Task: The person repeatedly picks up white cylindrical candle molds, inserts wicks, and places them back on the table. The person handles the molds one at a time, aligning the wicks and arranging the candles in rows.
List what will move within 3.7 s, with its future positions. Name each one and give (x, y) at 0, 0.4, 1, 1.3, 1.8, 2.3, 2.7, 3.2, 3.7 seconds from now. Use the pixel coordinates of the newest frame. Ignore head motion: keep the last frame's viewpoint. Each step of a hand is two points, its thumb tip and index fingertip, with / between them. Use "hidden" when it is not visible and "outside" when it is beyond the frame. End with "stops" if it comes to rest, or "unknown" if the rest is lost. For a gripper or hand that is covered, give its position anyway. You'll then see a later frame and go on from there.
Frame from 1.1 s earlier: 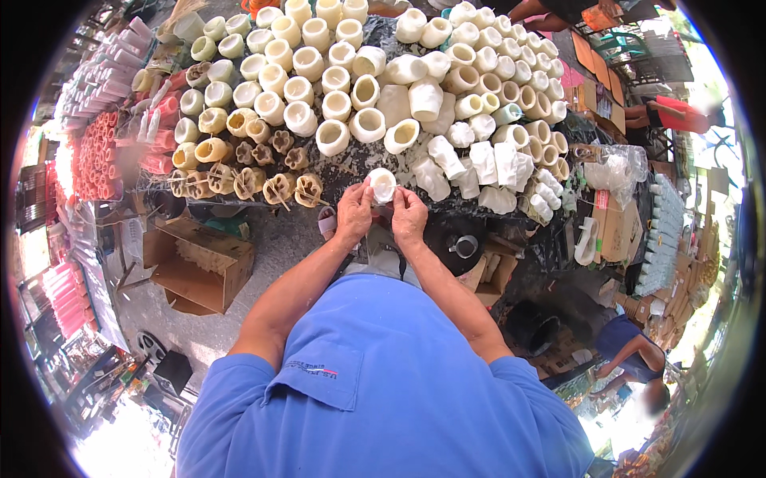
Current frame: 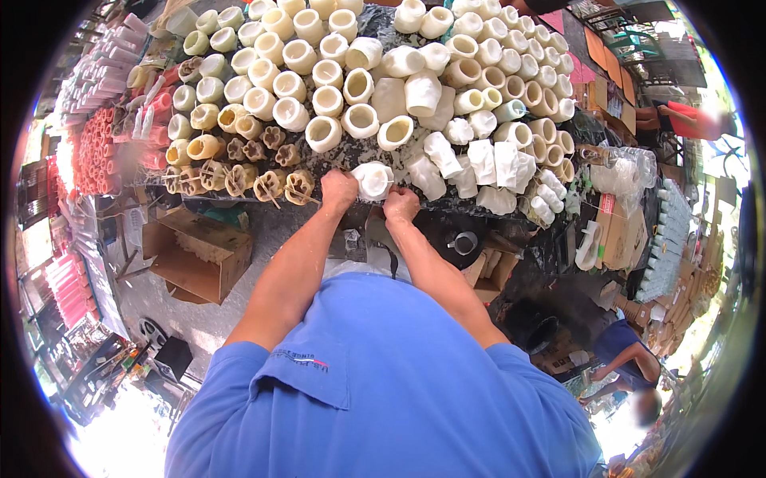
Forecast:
white flexible candle mold with candle: (372, 180) (371, 182) (379, 176) (379, 174) (373, 164) (367, 155) (365, 174) (364, 176) (382, 189)
left hand: (347, 171)/(343, 177) (355, 169)/(360, 168) (365, 167)/(371, 155) (363, 161)/(375, 151) (349, 152)/(359, 150) (339, 131)/(353, 129) (345, 135)/(365, 143) (333, 136)/(357, 144) (345, 159)/(373, 161)
right hand: (392, 185)/(394, 192) (387, 180)/(382, 183) (386, 181)/(388, 167) (375, 186)/(392, 165) (399, 164)/(391, 160) (396, 161)/(386, 161) (390, 166)/(378, 163) (389, 177)/(381, 161) (413, 169)/(399, 173)

